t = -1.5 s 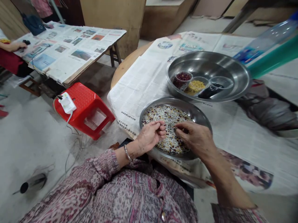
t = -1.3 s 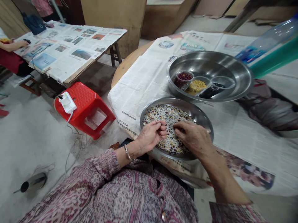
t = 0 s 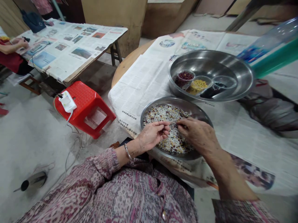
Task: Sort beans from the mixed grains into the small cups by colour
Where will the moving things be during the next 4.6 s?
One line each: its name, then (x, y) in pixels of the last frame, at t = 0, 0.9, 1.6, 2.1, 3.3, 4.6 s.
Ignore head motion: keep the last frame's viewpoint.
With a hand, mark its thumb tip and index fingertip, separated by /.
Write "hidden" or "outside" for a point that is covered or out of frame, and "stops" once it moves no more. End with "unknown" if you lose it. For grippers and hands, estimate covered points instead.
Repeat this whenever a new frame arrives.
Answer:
left hand: (167, 125)/(169, 125) (165, 124)/(174, 124) (164, 124)/(172, 124) (164, 123)/(172, 124) (164, 119)/(165, 124) (220, 57)/(229, 62)
right hand: (179, 125)/(175, 125) (179, 123)/(175, 121) (181, 123)/(177, 124) (180, 125)/(178, 125) (184, 136)/(183, 136) (185, 139)/(187, 138)

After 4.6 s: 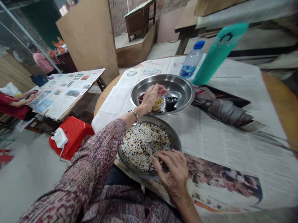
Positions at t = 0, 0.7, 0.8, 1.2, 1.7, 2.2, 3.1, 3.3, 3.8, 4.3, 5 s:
left hand: (158, 85)/(166, 87) (166, 96)/(170, 97) (165, 104)/(170, 105) (141, 172)/(149, 180) (136, 134)/(141, 134) (136, 154)/(140, 150) (144, 142)/(147, 145) (140, 138)/(140, 128) (148, 146)/(152, 142) (154, 165)/(161, 167) (148, 162)/(152, 161)
right hand: (155, 158)/(155, 157) (159, 158)/(160, 161) (163, 158)/(163, 162) (168, 157)/(166, 162) stops

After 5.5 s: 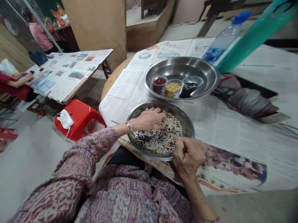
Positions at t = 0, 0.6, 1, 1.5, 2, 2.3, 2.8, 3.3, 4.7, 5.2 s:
left hand: (164, 126)/(165, 119) (156, 137)/(158, 138) (152, 142)/(154, 132) (162, 124)/(165, 124) (164, 144)/(167, 133) (142, 130)/(146, 132) (150, 132)/(155, 128) (153, 133)/(154, 132) (148, 124)/(152, 125) (148, 127)/(153, 128)
right hand: (178, 140)/(175, 144) (178, 139)/(175, 144) (179, 139)/(175, 143) (178, 139)/(176, 143) (178, 140)/(175, 145) (178, 140)/(175, 144) (174, 135)/(174, 135) (173, 124)/(170, 122) (148, 125)/(146, 124) (152, 126)/(152, 123)

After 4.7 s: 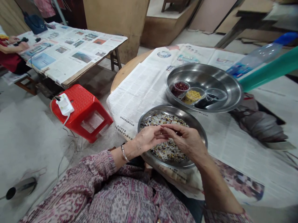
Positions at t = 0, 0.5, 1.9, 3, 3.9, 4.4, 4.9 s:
left hand: (162, 127)/(168, 129) (163, 131)/(170, 133) (160, 149)/(171, 146) (159, 148)/(168, 146) (162, 138)/(166, 135) (165, 142)/(166, 140) (164, 136)/(167, 135)
right hand: (165, 129)/(160, 127) (169, 131)/(166, 127) (167, 119)/(165, 119) (167, 123)/(164, 124) (170, 127)/(167, 127) (165, 127)/(162, 128) (171, 127)/(169, 128)

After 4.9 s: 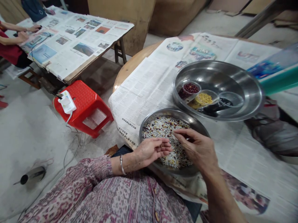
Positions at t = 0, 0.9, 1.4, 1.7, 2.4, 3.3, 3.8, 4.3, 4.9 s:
right hand: (174, 134)/(172, 133) (176, 125)/(171, 124) (178, 139)/(177, 136) (179, 140)/(177, 136) (182, 140)/(180, 138) (179, 139)/(178, 139) (169, 144)/(168, 140) (167, 145)/(165, 144) (207, 91)/(205, 91)

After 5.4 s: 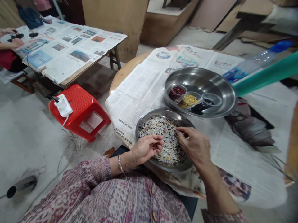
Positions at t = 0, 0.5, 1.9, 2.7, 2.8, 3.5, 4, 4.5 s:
left hand: (161, 143)/(162, 139) (162, 140)/(164, 139) (160, 136)/(164, 139) (155, 131)/(164, 137) (155, 131)/(166, 137) (155, 130)/(164, 137) (158, 133)/(166, 137) (160, 146)/(165, 138)
right hand: (178, 131)/(174, 129) (169, 130)/(166, 130) (170, 126)/(167, 127) (165, 141)/(160, 140) (167, 141)/(161, 138) (160, 144)/(158, 145) (171, 129)/(169, 132) (186, 92)/(183, 94)

